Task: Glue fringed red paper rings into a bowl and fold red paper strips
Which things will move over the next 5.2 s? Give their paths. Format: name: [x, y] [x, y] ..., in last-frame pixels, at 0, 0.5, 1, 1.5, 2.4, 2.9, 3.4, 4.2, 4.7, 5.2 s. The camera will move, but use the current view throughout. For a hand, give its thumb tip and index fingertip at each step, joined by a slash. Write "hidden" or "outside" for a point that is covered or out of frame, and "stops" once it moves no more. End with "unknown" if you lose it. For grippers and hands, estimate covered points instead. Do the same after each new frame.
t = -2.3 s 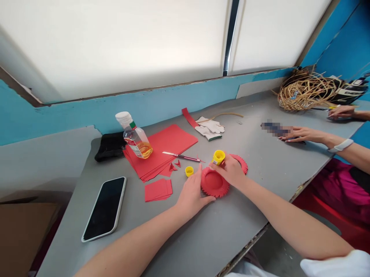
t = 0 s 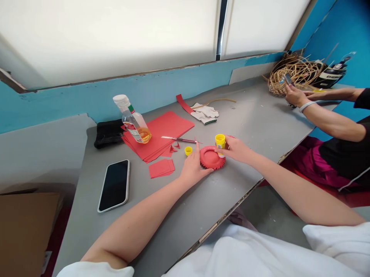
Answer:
yellow glue stick: [220, 144] [224, 143] [219, 154] [221, 152] [210, 149] [215, 154] [203, 147] [206, 148] [204, 148] [207, 144]
left hand: [214, 170]/[199, 141] [214, 170]/[200, 141] [214, 169]/[200, 141] [214, 170]/[199, 141] [213, 170]/[198, 141] [214, 170]/[199, 141] [213, 170]/[205, 147] [213, 171]/[197, 141] [213, 170]/[200, 142] [213, 171]/[196, 141]
right hand: [215, 148]/[220, 146] [219, 149]/[222, 146] [214, 160]/[219, 157] [217, 157]/[222, 155] [205, 155]/[208, 151] [212, 162]/[215, 158] [199, 154]/[200, 150] [202, 155]/[204, 151] [201, 152]/[202, 148] unknown

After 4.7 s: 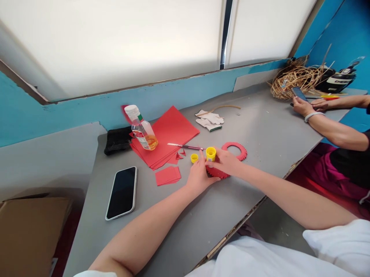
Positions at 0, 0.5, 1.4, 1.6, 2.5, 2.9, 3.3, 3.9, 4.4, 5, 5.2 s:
yellow glue stick: [210, 156] [213, 151] [218, 143] [214, 148] [230, 160] [221, 159] [232, 153] [226, 147] [227, 153] [229, 153] [226, 147]

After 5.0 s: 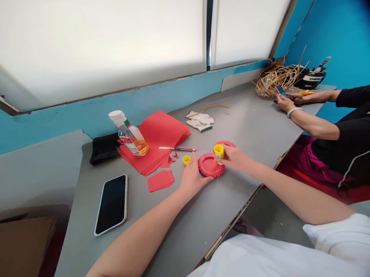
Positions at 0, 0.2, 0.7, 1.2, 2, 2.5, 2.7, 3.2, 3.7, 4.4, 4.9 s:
yellow glue stick: [219, 153] [216, 147] [220, 160] [207, 159] [236, 133] [189, 144] [186, 149] [184, 152] [183, 149] stops
fringed red paper ring: [225, 147] [225, 147] [225, 147] [225, 147] [225, 147] [225, 147] [225, 147] [225, 147] [225, 147] [223, 150] [216, 157]
left hand: [213, 179]/[195, 151] [213, 178]/[195, 151] [213, 178]/[196, 151] [213, 178]/[195, 150] [213, 178]/[194, 151] [174, 150]/[168, 141] [167, 150]/[160, 140] [172, 153]/[168, 143] [174, 153]/[171, 144] [194, 160]/[195, 159] [201, 158]/[199, 156]
right hand: [216, 159]/[219, 155] [214, 155]/[218, 152] [217, 165]/[221, 162] [203, 166]/[205, 161] [230, 135]/[232, 131] [186, 149]/[189, 145] [183, 153]/[186, 148] [182, 158]/[183, 153] [216, 139]/[214, 134] [227, 145]/[227, 142] [218, 152]/[219, 150]

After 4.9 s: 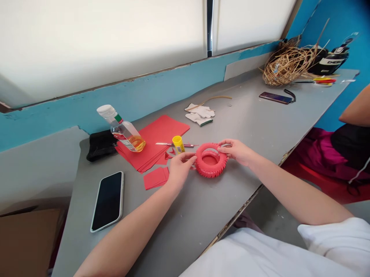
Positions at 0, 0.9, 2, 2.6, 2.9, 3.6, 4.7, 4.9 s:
fringed red paper ring: [211, 157] [210, 161] [210, 162] [210, 163] [210, 163] [210, 160] [209, 160] [206, 163]
left hand: [197, 155]/[196, 153] [197, 159]/[197, 158] [197, 161]/[196, 160] [197, 161]/[196, 161] [197, 160]/[195, 159] [198, 158]/[196, 156] [202, 161]/[202, 150] [201, 161]/[202, 149]
right hand: [217, 148]/[218, 146] [216, 153]/[216, 153] [215, 154]/[215, 153] [215, 155]/[216, 154] [215, 154]/[216, 153] [216, 151]/[216, 143] [217, 154]/[213, 151] [214, 161]/[210, 154]

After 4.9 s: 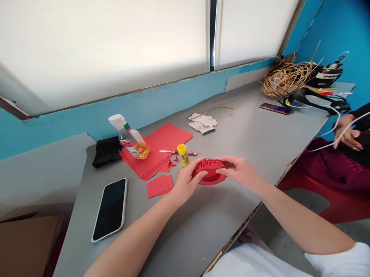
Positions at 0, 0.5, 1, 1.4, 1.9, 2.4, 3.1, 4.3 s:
fringed red paper bowl: [210, 172] [211, 166] [203, 160] [205, 159] [203, 163] [203, 168] [200, 171] [199, 175]
fringed red paper ring: [210, 172] [211, 166] [203, 160] [205, 159] [203, 163] [203, 169] [200, 171] [199, 175]
left hand: [205, 170]/[206, 157] [206, 174]/[206, 160] [199, 164]/[199, 156] [201, 164]/[201, 158] [196, 162]/[197, 158] [194, 158]/[197, 162] [196, 160]/[196, 167] [197, 165]/[197, 169]
right hand: [218, 170]/[214, 162] [222, 168]/[216, 162] [244, 135]/[235, 127] [214, 150]/[211, 146] [213, 156]/[209, 151] [210, 158]/[208, 158] [207, 162]/[205, 165] [207, 167]/[206, 167]

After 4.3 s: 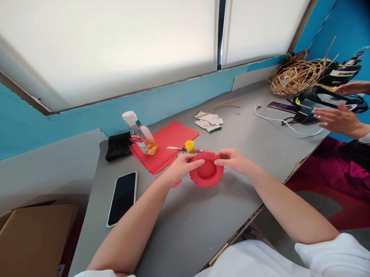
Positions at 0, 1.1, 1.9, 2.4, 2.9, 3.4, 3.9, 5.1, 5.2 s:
fringed red paper bowl: [206, 169] [210, 151] [207, 156] [210, 169] [208, 169] [210, 171] [211, 169] [210, 160] [209, 160]
fringed red paper ring: [206, 169] [210, 151] [207, 156] [210, 169] [208, 169] [210, 171] [211, 169] [210, 161] [209, 161]
left hand: [205, 159]/[205, 164] [206, 156]/[206, 155] [202, 155]/[200, 153] [207, 160]/[204, 151] [203, 159]/[205, 150] [206, 159]/[208, 155] stops
right hand: [215, 162]/[213, 163] [220, 148]/[214, 147] [220, 152]/[213, 152] [215, 156]/[211, 159] [213, 157]/[208, 161] [213, 157]/[209, 162] [214, 162]/[212, 164] [218, 164]/[213, 155] [218, 164]/[214, 156]

